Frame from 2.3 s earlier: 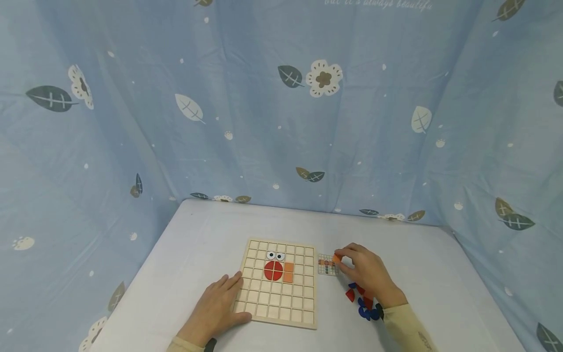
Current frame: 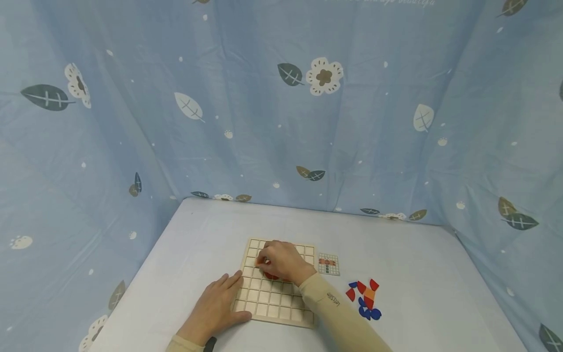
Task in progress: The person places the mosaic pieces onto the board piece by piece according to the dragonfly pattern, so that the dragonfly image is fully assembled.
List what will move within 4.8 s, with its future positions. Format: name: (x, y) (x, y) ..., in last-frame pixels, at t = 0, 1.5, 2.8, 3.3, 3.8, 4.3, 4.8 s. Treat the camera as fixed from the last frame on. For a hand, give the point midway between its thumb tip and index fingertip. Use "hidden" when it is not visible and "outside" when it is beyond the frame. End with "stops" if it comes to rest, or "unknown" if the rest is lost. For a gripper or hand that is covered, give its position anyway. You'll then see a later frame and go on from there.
right hand: (255, 268) (256, 268) (326, 274) (359, 284) (371, 300) stops

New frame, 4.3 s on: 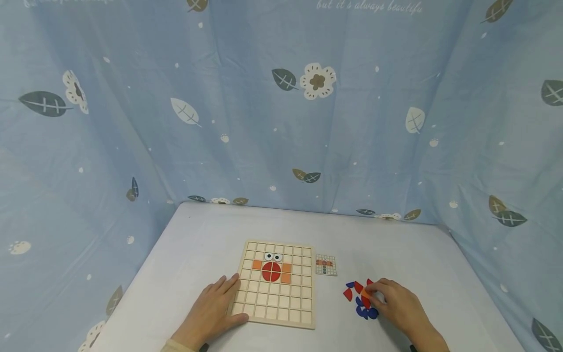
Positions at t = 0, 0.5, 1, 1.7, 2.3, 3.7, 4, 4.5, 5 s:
orange square tile: (366, 293) (366, 292) (363, 287) (365, 286) (349, 271) (271, 255) (259, 264) (255, 273) (255, 275)
right hand: (368, 303) (369, 301) (364, 296) (366, 294) (350, 278) (270, 259) (256, 267) (252, 276) (253, 279)

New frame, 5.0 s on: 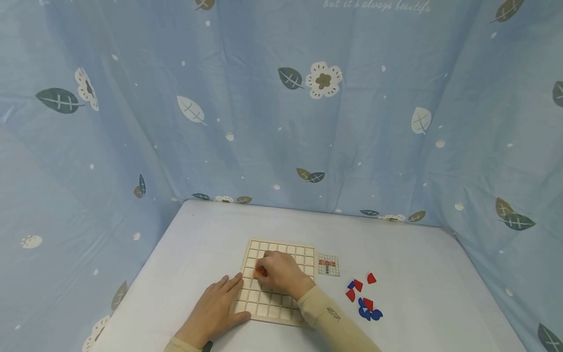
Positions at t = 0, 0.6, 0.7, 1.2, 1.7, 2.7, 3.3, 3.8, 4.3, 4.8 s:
right hand: (256, 277) (256, 277) (256, 277) (255, 276) (255, 276) (282, 275) (330, 273) (362, 278) (373, 285) (372, 286)

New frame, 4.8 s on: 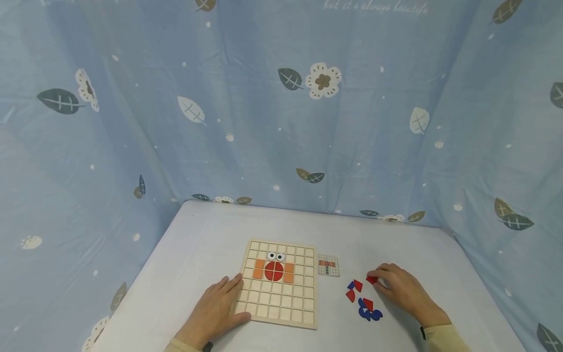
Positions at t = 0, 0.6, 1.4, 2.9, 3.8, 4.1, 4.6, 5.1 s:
red quarter-circle tile: (372, 280) (372, 281) (370, 281) (301, 265) stops
right hand: (372, 287) (372, 287) (368, 290) (296, 270) (295, 272) (295, 272) (303, 263) (325, 263)

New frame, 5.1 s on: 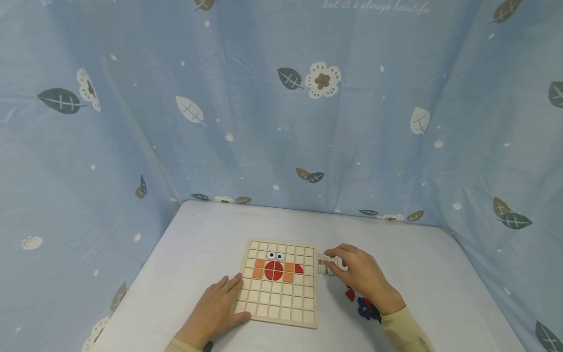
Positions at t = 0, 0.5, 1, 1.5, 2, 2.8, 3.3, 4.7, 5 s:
red quarter-circle tile: (350, 294) (350, 294) (350, 294) (350, 294) (350, 294) (350, 294) (350, 294) (345, 299) (339, 288)
right hand: (325, 263) (353, 279) (367, 304) (368, 304) (363, 294) (359, 292) (354, 296) (344, 305) (337, 294)

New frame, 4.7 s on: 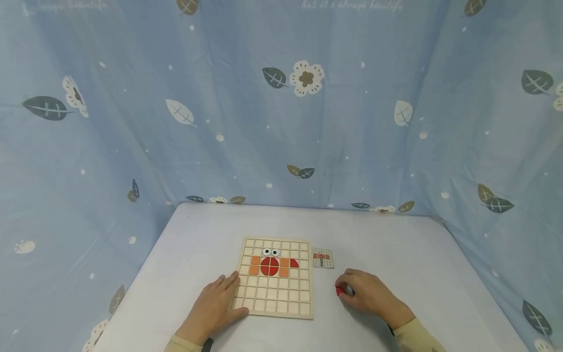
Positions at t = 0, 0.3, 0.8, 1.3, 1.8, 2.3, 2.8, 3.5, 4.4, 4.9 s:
red quarter-circle tile: (340, 290) (333, 279) (316, 264) (308, 257) (296, 263) (294, 270) stops
right hand: (338, 296) (331, 285) (313, 268) (305, 262) (293, 268) (289, 274) (290, 275) (290, 274) (292, 273) (324, 267)

